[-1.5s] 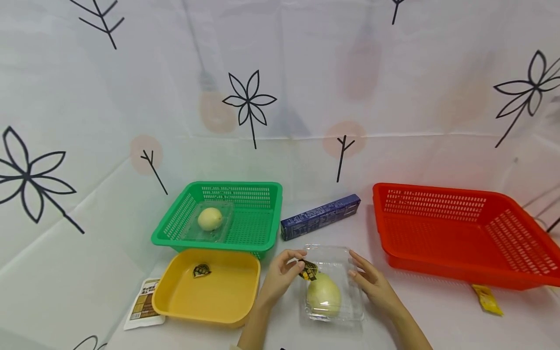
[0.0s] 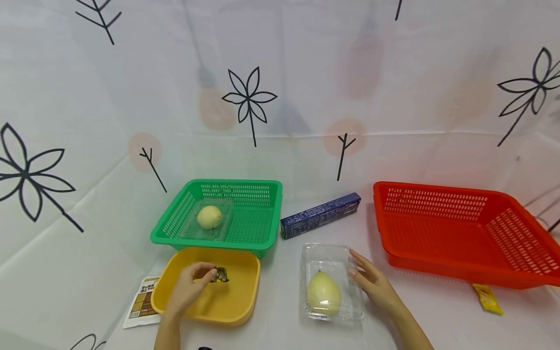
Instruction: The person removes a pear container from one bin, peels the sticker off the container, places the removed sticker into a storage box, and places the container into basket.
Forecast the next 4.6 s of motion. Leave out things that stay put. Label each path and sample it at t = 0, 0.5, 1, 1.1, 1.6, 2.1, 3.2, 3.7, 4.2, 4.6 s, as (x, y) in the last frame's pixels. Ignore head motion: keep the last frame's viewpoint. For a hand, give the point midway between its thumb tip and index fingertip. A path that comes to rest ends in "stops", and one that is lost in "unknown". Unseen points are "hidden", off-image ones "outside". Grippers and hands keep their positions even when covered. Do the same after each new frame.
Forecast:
clear plastic container with a pear: (332, 283) (332, 283) (332, 283) (332, 283) (332, 283) (332, 283) (332, 283) (332, 283) (335, 286) (332, 264)
black and gold sticker: (220, 275) (216, 286) (215, 290) stops
left hand: (224, 271) (224, 286) (221, 291) (221, 292) (217, 291) (234, 270) (319, 278) (318, 279) (320, 287) (314, 275)
right hand: (359, 264) (359, 264) (359, 264) (359, 264) (359, 264) (359, 264) (359, 264) (361, 273) (367, 287) (365, 271)

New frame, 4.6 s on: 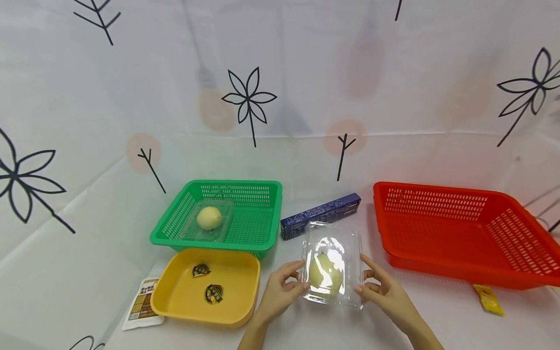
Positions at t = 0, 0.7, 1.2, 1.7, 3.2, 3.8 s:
clear plastic container with a pear: (333, 265) (299, 219) (271, 206) (254, 201) (251, 216) (251, 219)
left hand: (315, 276) (284, 234) (256, 216) (237, 212) (234, 219) (235, 223)
right hand: (366, 272) (331, 228) (301, 213) (279, 209) (268, 219) (271, 225)

